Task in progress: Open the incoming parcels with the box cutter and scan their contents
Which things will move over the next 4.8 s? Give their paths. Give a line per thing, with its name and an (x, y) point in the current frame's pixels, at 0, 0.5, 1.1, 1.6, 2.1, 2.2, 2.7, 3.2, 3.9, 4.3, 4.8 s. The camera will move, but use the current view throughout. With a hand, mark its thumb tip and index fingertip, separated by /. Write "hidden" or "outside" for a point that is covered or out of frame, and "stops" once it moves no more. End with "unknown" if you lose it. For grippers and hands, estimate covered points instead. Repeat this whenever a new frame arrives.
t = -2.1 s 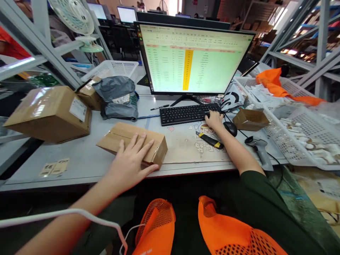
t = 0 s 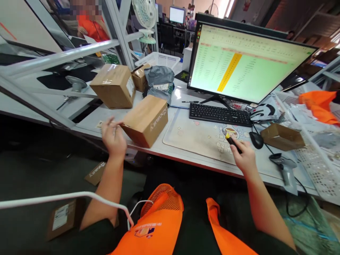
small brown cardboard parcel: (145, 120) (157, 123) (168, 125) (174, 124) (173, 124) (174, 124) (183, 131) (191, 132) (190, 131) (190, 132) (194, 132)
yellow and black box cutter: (233, 143) (228, 157) (187, 151) (196, 151) (197, 146) (209, 139) (222, 144) (200, 134) (207, 131) (200, 132) (246, 130)
right hand: (232, 144)/(230, 137) (227, 160)/(225, 153) (190, 156)/(186, 147) (200, 156)/(197, 148) (203, 150)/(199, 141) (210, 145)/(207, 138) (225, 149)/(220, 139) (206, 138)/(203, 133) (211, 132)/(208, 132) (204, 133)/(202, 134) (242, 132)/(240, 131)

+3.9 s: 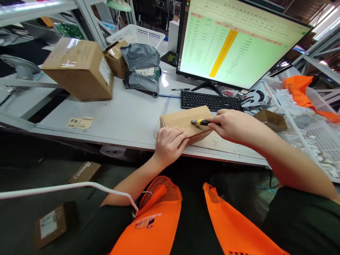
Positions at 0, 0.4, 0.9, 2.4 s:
small brown cardboard parcel: (186, 125) (186, 125) (190, 125) (195, 124)
yellow and black box cutter: (204, 123) (197, 125) (240, 119) (231, 126)
left hand: (187, 138)/(188, 135) (187, 138)/(188, 135) (189, 137)/(187, 136) (187, 146)/(181, 140)
right hand: (208, 124)/(205, 123) (201, 126)/(199, 127) (235, 121)/(233, 120) (227, 118)/(209, 124)

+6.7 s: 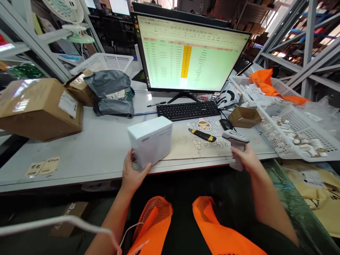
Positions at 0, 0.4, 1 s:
grey handheld barcode scanner: (237, 143) (256, 140) (258, 144)
white product box: (151, 141) (128, 141) (126, 141)
left hand: (149, 162)/(130, 148) (139, 158)/(115, 154) (139, 157)/(116, 155)
right hand: (229, 148)/(232, 146) (255, 142)/(259, 143) (201, 117)/(202, 114)

